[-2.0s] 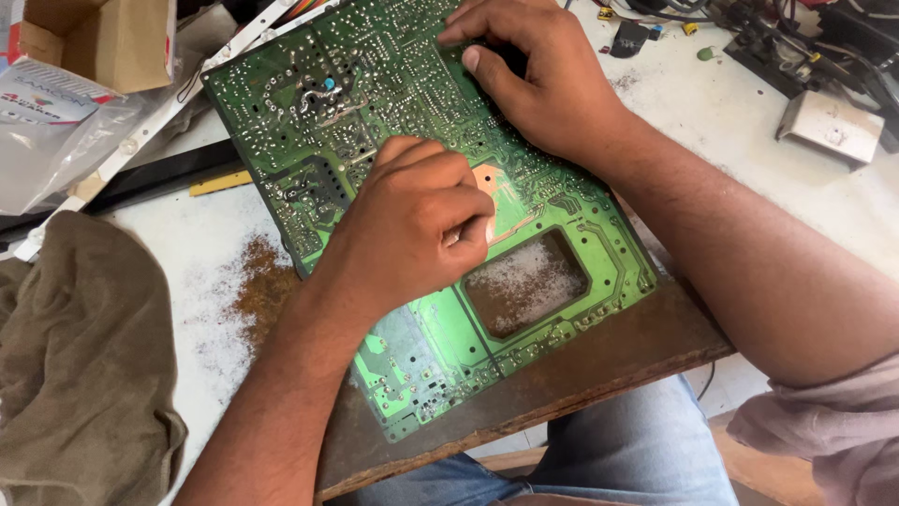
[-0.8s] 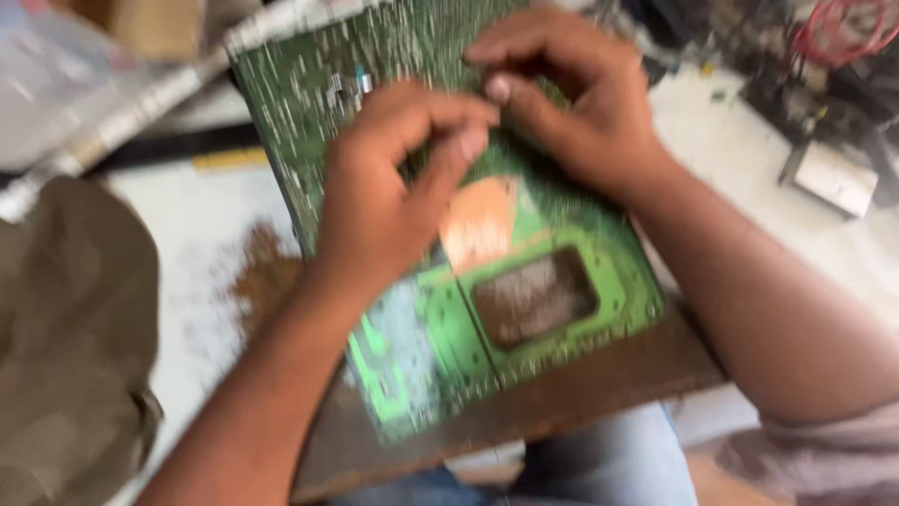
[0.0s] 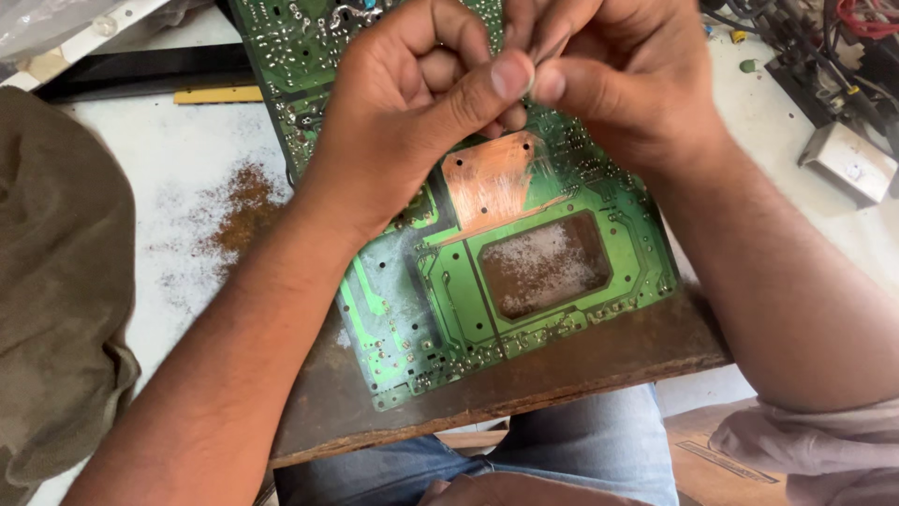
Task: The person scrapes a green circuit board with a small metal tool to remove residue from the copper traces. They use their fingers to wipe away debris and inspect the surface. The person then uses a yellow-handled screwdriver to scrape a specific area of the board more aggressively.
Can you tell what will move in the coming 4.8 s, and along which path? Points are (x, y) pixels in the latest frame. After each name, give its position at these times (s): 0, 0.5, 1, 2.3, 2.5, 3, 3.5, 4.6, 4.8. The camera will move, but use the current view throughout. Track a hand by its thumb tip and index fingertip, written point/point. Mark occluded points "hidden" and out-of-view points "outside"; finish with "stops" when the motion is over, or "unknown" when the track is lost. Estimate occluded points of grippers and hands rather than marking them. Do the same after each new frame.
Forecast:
small metal blade: (531, 79) (545, 11) (530, 80) (532, 57) (535, 42) (522, 30) outside (560, 69) (547, 78)
olive-brown cloth: (62, 288) (62, 288) (62, 288) (62, 288) (62, 288) (62, 288) outside (65, 340) (89, 316)
left hand: (509, 72)/(481, 78) (508, 95)/(512, 63) (523, 72)/(517, 75) (527, 42)/(510, 55) (530, 48)/(516, 62) outside outside (112, 446)/(75, 456) (213, 414)/(191, 400)
right hand: (543, 75)/(545, 61) (574, 35)/(569, 3) (540, 96)/(525, 27) (546, 63)/(533, 46) (548, 49)/(539, 32) (541, 37)/(537, 18) (601, 10)/outside (578, 81)/(576, 57) (564, 92)/(558, 67)

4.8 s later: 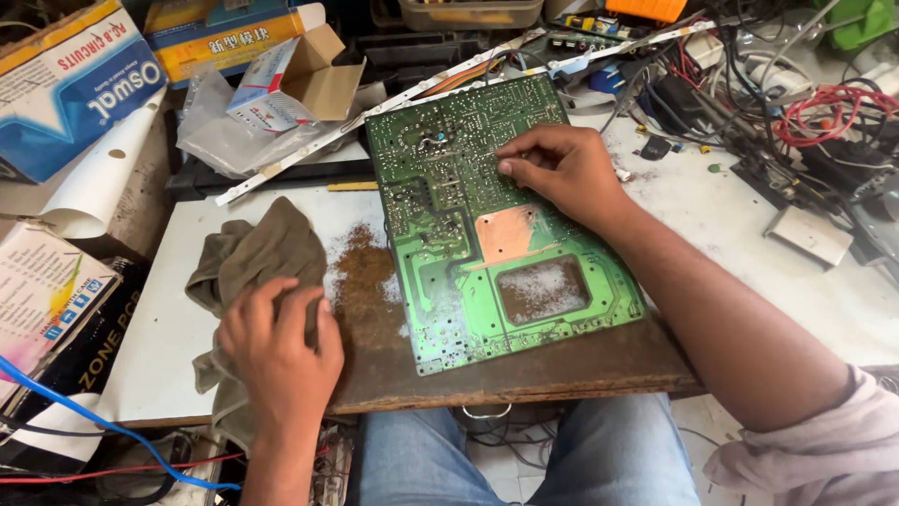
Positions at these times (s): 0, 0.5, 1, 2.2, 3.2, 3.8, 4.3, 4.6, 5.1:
small metal blade: (497, 162) (490, 164) (485, 168) hidden (473, 168) stops
long white LED strip: (372, 112) (383, 103) (378, 104) (380, 99) stops
left hand: (319, 307)/(313, 293) (260, 171)/(250, 151) (252, 167)/(250, 163) (260, 174)/(256, 160) (251, 171)/(242, 183) (250, 181)/(243, 182) (252, 179)/(249, 184) (250, 180)/(248, 180) (249, 174)/(251, 175)
right hand: (506, 167)/(503, 157) (497, 171)/(496, 160) (493, 173)/(493, 163) (488, 174)/(486, 162) (479, 175)/(477, 163) stops

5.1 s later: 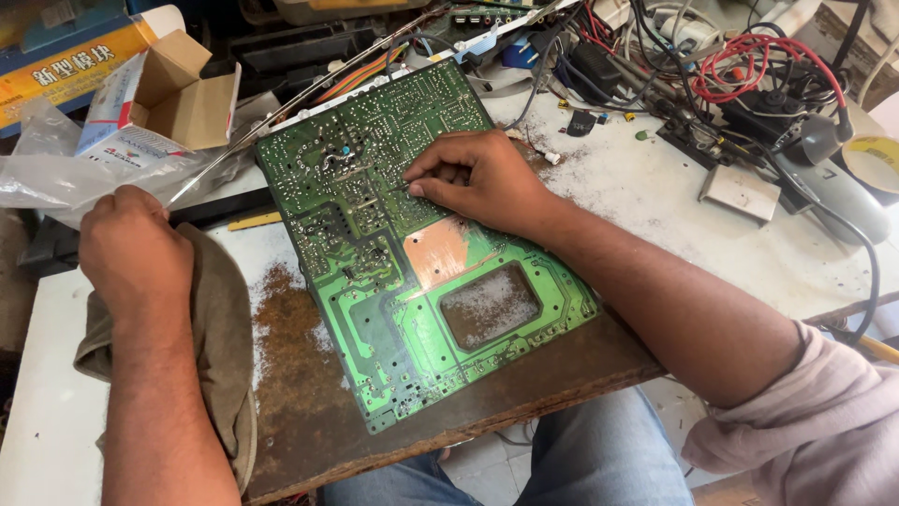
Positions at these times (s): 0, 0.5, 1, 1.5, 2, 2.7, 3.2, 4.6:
left hand: (151, 221)/(154, 223) (164, 218)/(161, 214) (165, 212)/(160, 211) (166, 202)/(154, 203) (147, 197)/(134, 193) (173, 205)/(159, 198) (184, 207)/(178, 202) (199, 212)/(195, 218)

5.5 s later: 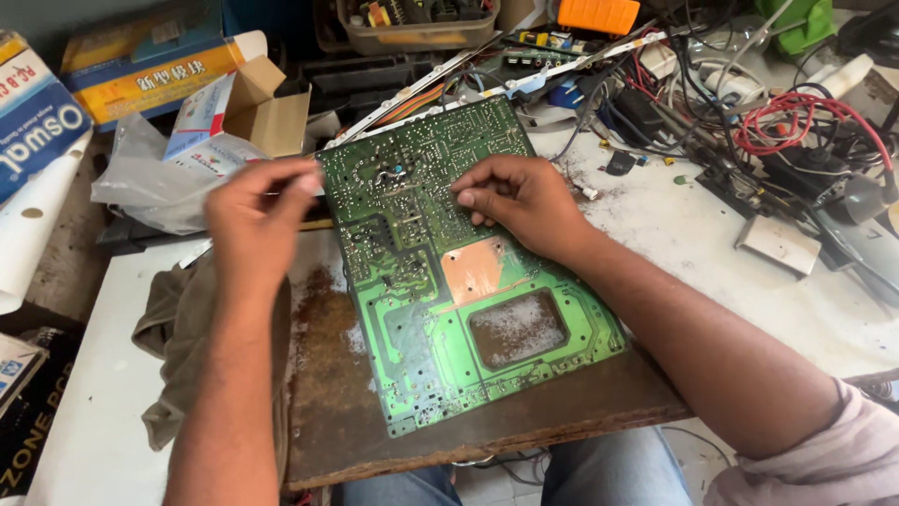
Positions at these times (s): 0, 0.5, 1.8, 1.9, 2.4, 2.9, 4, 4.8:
small metal blade: (454, 191) (467, 140) (447, 169) (442, 162) (451, 168) (457, 180) (452, 174) (447, 171)
small piece of whitish tape: (317, 180) (454, 165) (444, 173) (447, 169) (450, 172) (456, 189) (450, 176) (447, 171)
left hand: (312, 178)/(311, 162) (452, 171)/(448, 157) (442, 177)/(445, 174) (443, 176)/(447, 169) (445, 181)/(450, 168) (446, 186)/(446, 180) (443, 176)/(439, 160) (437, 176)/(421, 150)
right hand: (464, 197)/(457, 189) (485, 156)/(477, 144) (455, 180)/(451, 163) (459, 175)/(455, 156) (462, 179)/(456, 160) (467, 181)/(462, 193) (463, 178)/(460, 171) (457, 179)/(451, 158)

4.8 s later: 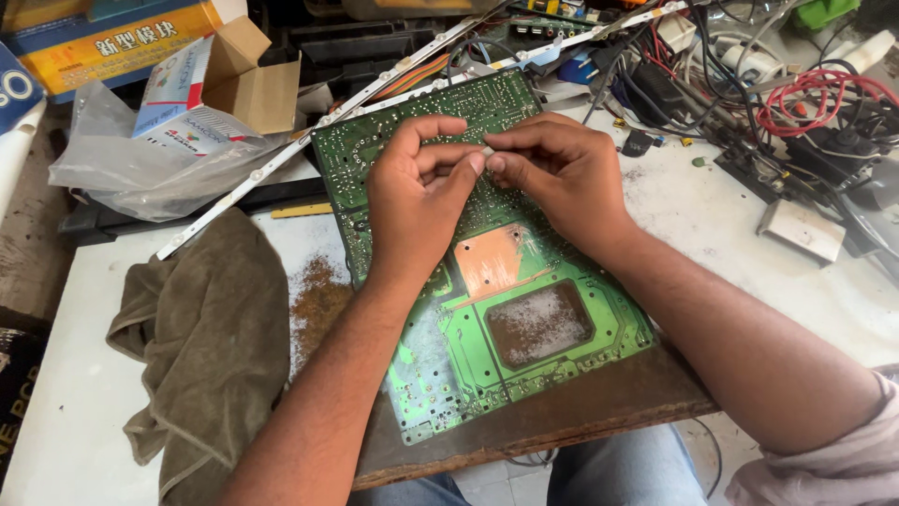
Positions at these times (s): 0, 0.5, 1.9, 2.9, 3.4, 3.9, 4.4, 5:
small metal blade: (487, 153) (493, 149) (490, 159) (492, 159) (528, 217) (528, 251) (530, 251) (521, 249)
left hand: (477, 159)/(460, 128) (484, 157)/(468, 142) (479, 152)/(475, 153) (481, 163)/(476, 166) (475, 192)/(466, 188) (467, 194)/(457, 190) (455, 198)/(451, 191) (455, 196)/(447, 195)
right hand: (498, 162)/(492, 139) (505, 160)/(510, 144) (503, 172)/(494, 156) (505, 165)/(511, 158) (543, 217)/(535, 208) (545, 256)/(538, 247) stops

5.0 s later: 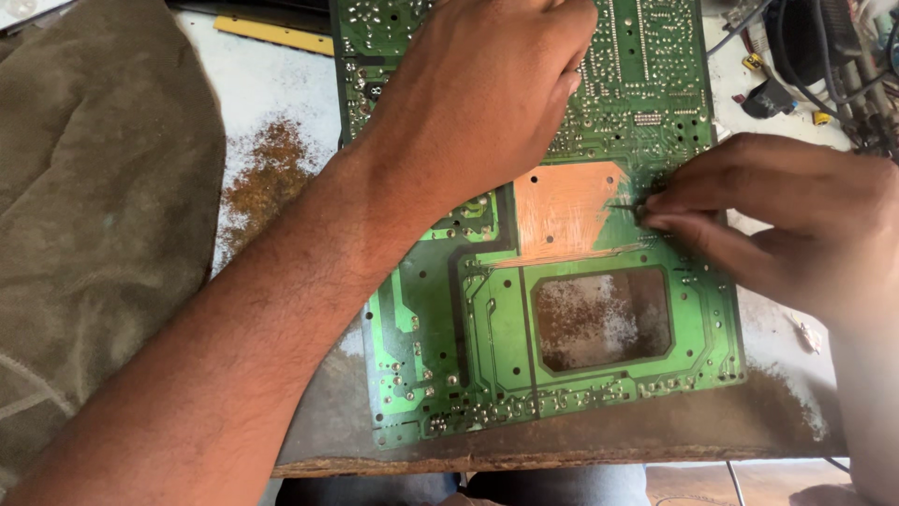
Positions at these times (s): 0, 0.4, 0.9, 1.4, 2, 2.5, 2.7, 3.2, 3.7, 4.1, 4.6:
small metal blade: (627, 207) (630, 207) (628, 243) (622, 225) (615, 250) (630, 233) (629, 227) (633, 232) (627, 239) (619, 228) (625, 231)
right hand: (662, 222)/(658, 206) (666, 212)/(659, 194) (650, 237)/(649, 230) (653, 240)/(651, 224) (646, 261)/(647, 243) (664, 245)/(656, 232) (666, 237)/(667, 218) (669, 241)/(659, 225) (658, 244)/(650, 218) (659, 245)/(645, 220) (651, 242)/(648, 220)

